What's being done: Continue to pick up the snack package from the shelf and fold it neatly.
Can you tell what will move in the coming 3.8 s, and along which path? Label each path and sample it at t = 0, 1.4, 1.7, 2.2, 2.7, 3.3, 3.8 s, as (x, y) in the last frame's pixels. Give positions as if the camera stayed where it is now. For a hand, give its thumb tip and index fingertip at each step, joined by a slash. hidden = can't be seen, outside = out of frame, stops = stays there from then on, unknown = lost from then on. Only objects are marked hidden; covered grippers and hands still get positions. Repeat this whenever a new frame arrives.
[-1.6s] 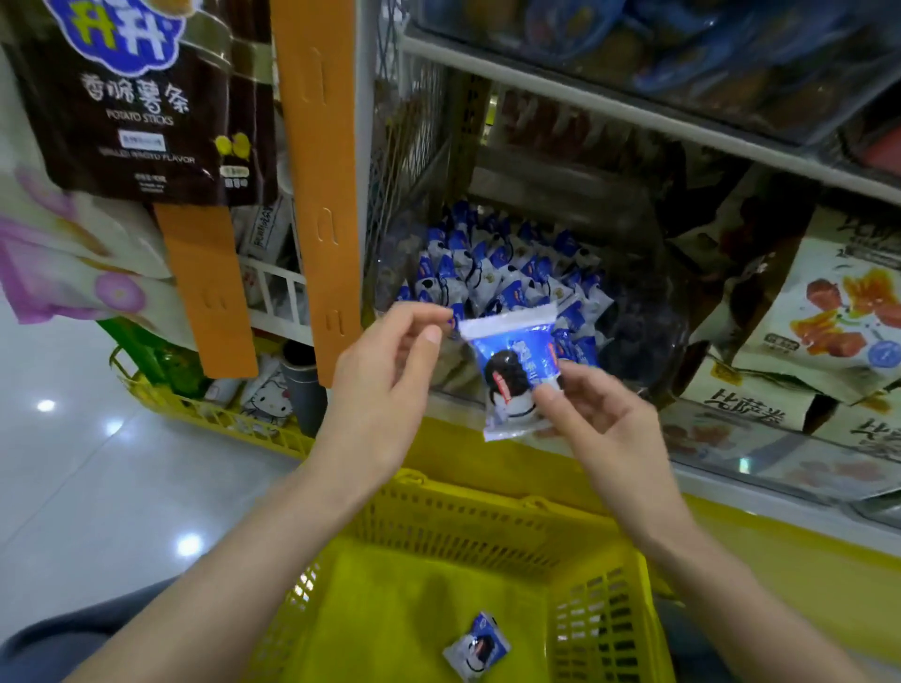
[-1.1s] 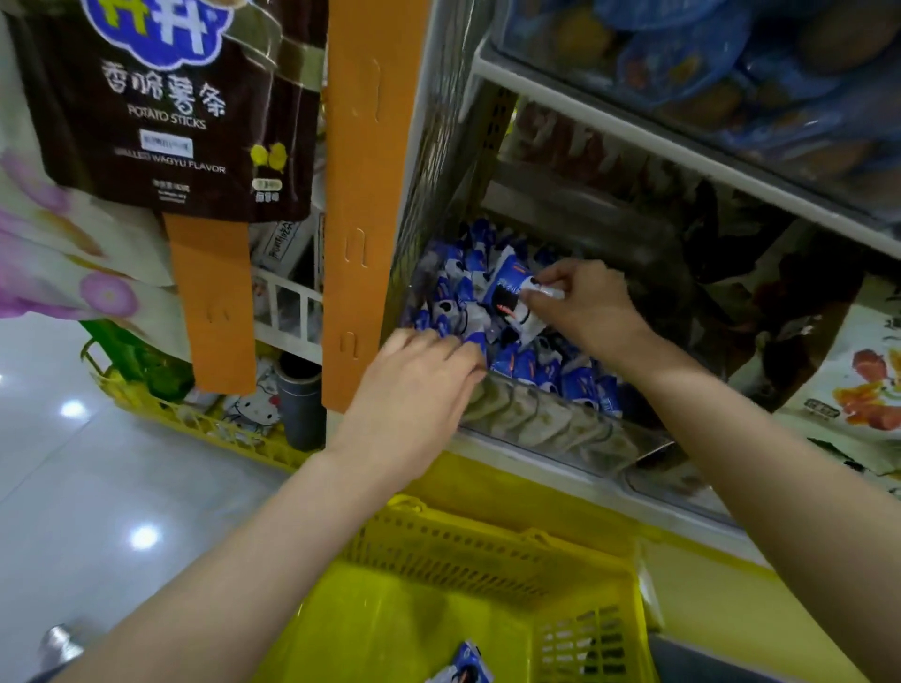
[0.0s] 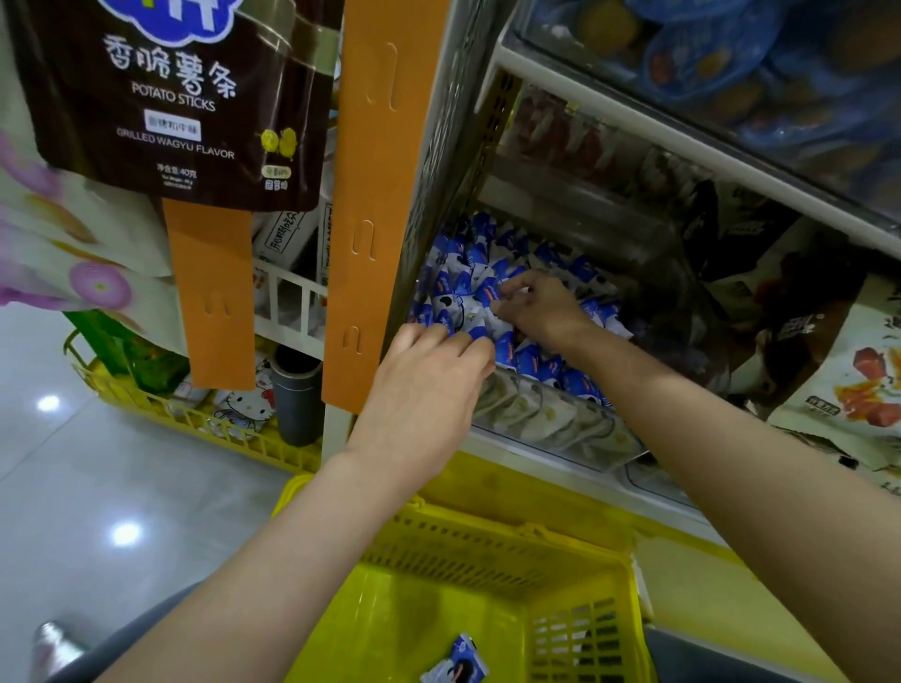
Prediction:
blue and white cookie packet: hidden (573, 380) (521, 540) (520, 589) (540, 510) (512, 531) (530, 603)
left hand: (476, 362)/(477, 365) (532, 388)/(527, 368) (537, 534)/(544, 507) (511, 511)/(504, 552) (527, 520)/(521, 497) (488, 483)/(499, 518) (524, 526)/(517, 557)
right hand: (490, 299)/(496, 290) (597, 354)/(606, 341) (536, 497)/(523, 491) (524, 528)/(524, 542) (570, 510)/(564, 511) (533, 533)/(535, 498) (528, 543)/(534, 543)

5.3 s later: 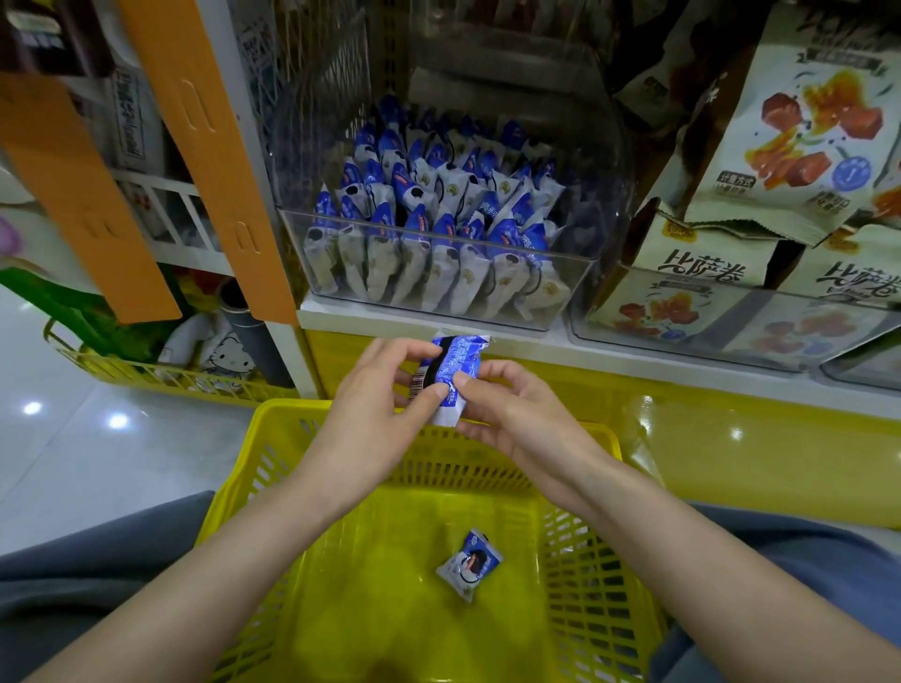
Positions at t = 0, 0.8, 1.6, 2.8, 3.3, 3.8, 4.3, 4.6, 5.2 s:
blue and white cookie packet: (449, 375) (442, 390) (439, 402) (458, 396) (438, 381) (431, 353) (479, 138) (451, 154) (438, 179)
left hand: (445, 382)/(450, 347) (414, 370)/(434, 346) (422, 369)/(431, 367) (459, 390)/(459, 366) (402, 341)/(410, 361) (420, 300)/(427, 312) (382, 218)/(380, 229) (377, 219)/(373, 238) (373, 219)/(373, 239)
right hand: (447, 374)/(459, 370) (434, 406)/(437, 364) (432, 415)/(429, 368) (427, 423)/(454, 356) (427, 398)/(451, 342) (428, 374)/(426, 347) (490, 144)/(499, 132) (450, 158)/(469, 140) (434, 187)/(456, 173)

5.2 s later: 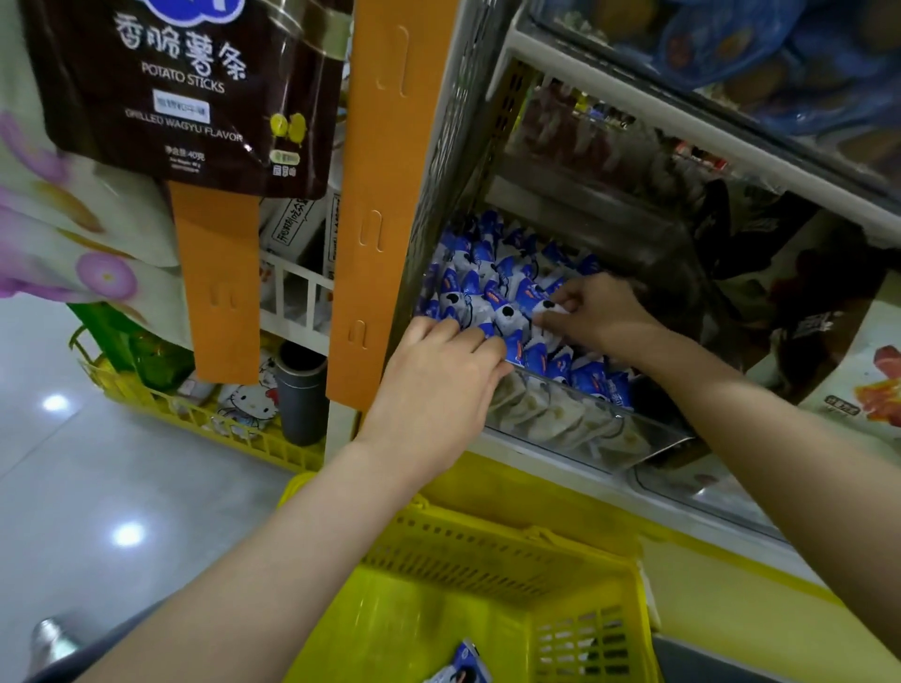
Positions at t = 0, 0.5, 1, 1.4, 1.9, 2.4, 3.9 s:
blue and white cookie packet: hidden hidden hidden hidden (606, 359) (539, 569) (514, 604)
left hand: (501, 357)/(486, 367) (499, 358)/(487, 363) (498, 364)/(487, 364) (501, 361)/(487, 365) (550, 378)/(542, 350) (536, 515)/(539, 528) (512, 538)/(522, 559)
right hand: (529, 312)/(545, 299) (522, 304)/(535, 324) (559, 323)/(576, 339) (564, 315)/(583, 329) (636, 323)/(641, 330) (544, 503)/(541, 515) (519, 556)/(529, 559)

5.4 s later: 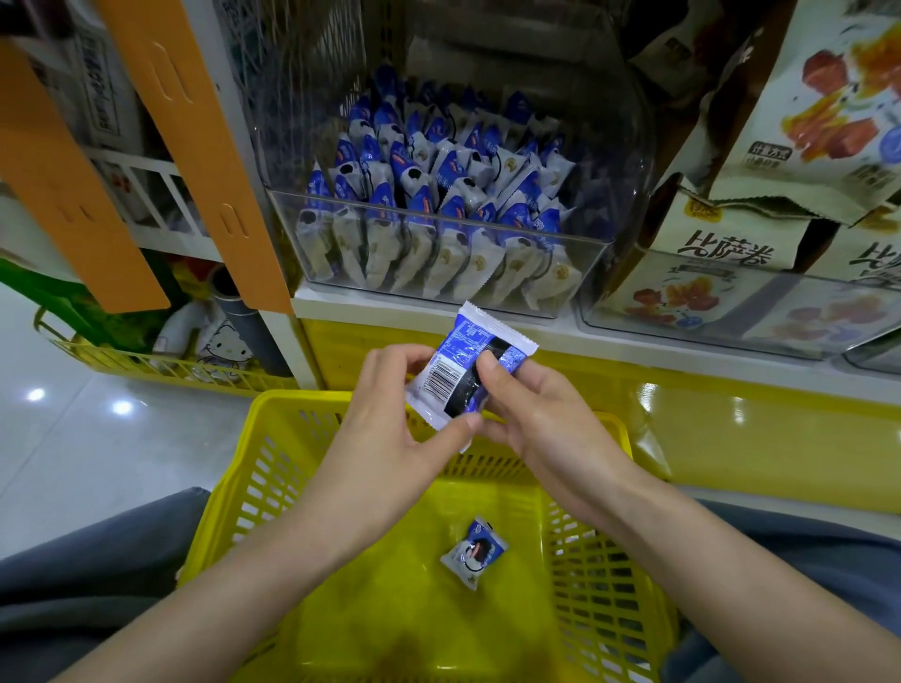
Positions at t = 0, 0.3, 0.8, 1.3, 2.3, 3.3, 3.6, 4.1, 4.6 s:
blue and white cookie packet: (469, 366) (460, 371) (453, 386) (448, 411) (440, 368) (475, 343) (443, 299) (340, 171) (340, 167)
left hand: (472, 410)/(451, 360) (453, 388)/(458, 365) (433, 384)/(442, 377) (436, 373)/(430, 396) (410, 338)/(450, 356) (455, 337)/(450, 303) (453, 325)/(452, 283) (355, 176)/(350, 150) (352, 167)/(344, 145)
right hand: (473, 357)/(436, 359) (460, 374)/(436, 357) (440, 387)/(444, 361) (433, 414)/(429, 365) (457, 392)/(466, 363) (476, 352)/(468, 333) (465, 333)/(446, 290) (499, 174)/(527, 154) (504, 193)/(522, 192)

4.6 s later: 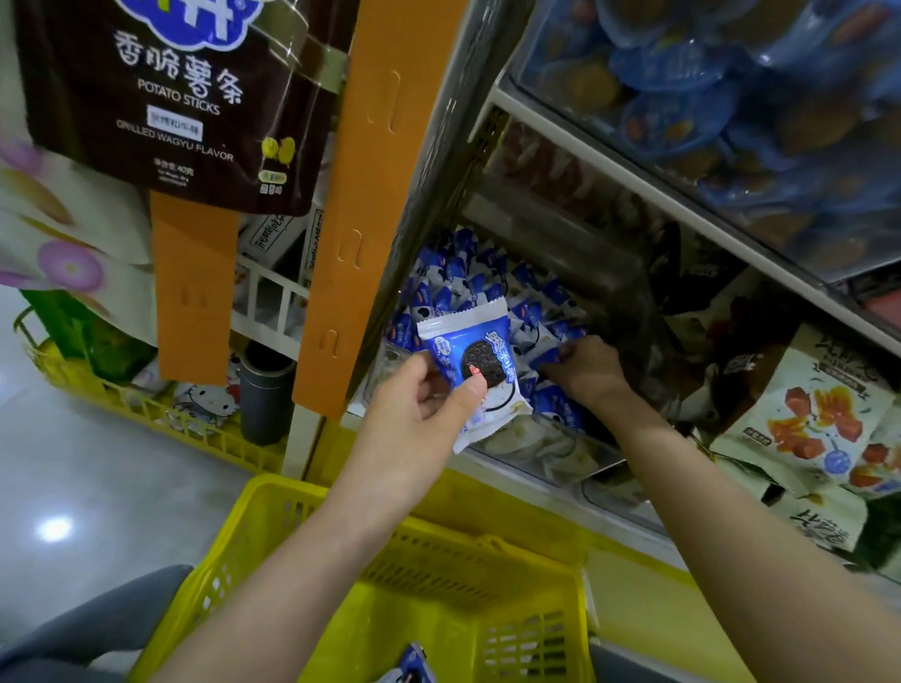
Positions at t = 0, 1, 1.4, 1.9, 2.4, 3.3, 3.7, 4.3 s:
blue and white cookie packet: (474, 370) (487, 363) (548, 352) (549, 330) (530, 329) stops
blue and white cookie packet: hidden (478, 429) (467, 431) (462, 410) (463, 409) (471, 478) (480, 557) (469, 588)
left hand: (483, 372)/(483, 356) (519, 438)/(527, 410) (501, 428)/(504, 400) (493, 407)/(498, 392) (495, 402)/(498, 381) (489, 456)/(492, 454) (494, 539)/(502, 522) (484, 516)/(503, 547)
right hand: (540, 364)/(559, 374) (528, 384)/(512, 356) (551, 363)/(551, 348) (563, 338)/(565, 308) (538, 341)/(543, 317) (557, 362)/(546, 353) (507, 511)/(504, 530) (489, 537)/(484, 541)

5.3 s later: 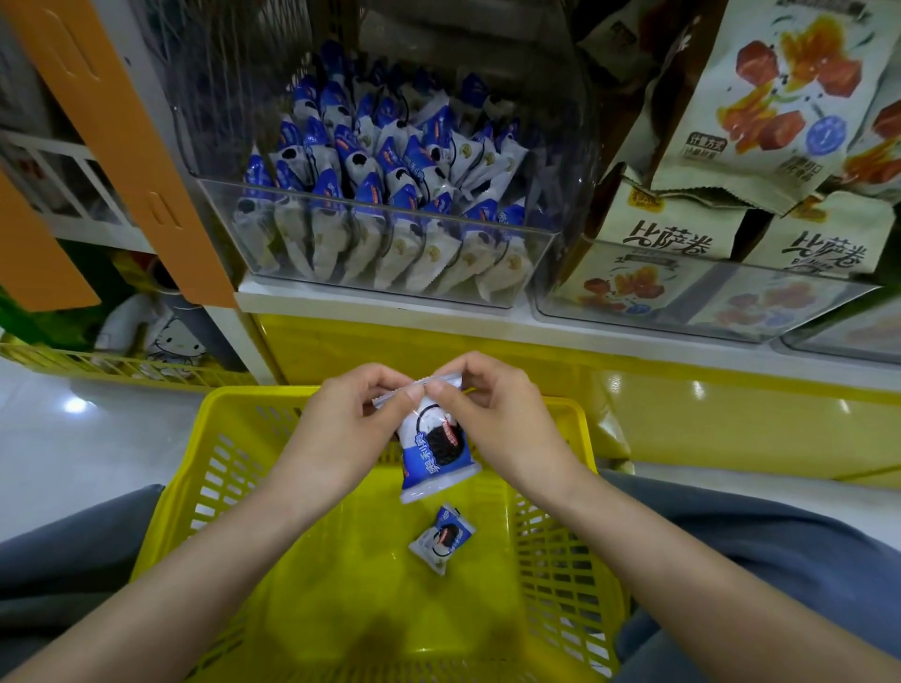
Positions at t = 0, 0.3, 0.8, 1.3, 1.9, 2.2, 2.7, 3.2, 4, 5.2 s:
blue and white cookie packet: (432, 441) (434, 445) (399, 382) (413, 381) (416, 394) (411, 392) (421, 403) (408, 415) (405, 383) (381, 346)
left hand: (420, 382)/(424, 395) (414, 388)/(417, 411) (368, 342)/(406, 388) (391, 364)/(403, 357) (413, 393)/(370, 318) (421, 397)/(403, 329) (396, 396)/(419, 359) (399, 366)/(382, 384) (379, 363)/(395, 359) (346, 306)/(368, 317)
right hand: (422, 380)/(425, 388) (416, 389)/(422, 387) (415, 408)/(417, 406) (425, 379)/(418, 380) (435, 369)/(417, 364) (419, 383)/(422, 378) (405, 396)/(411, 371) (389, 425)/(390, 379) (392, 404)/(399, 343) (417, 355)/(406, 329)

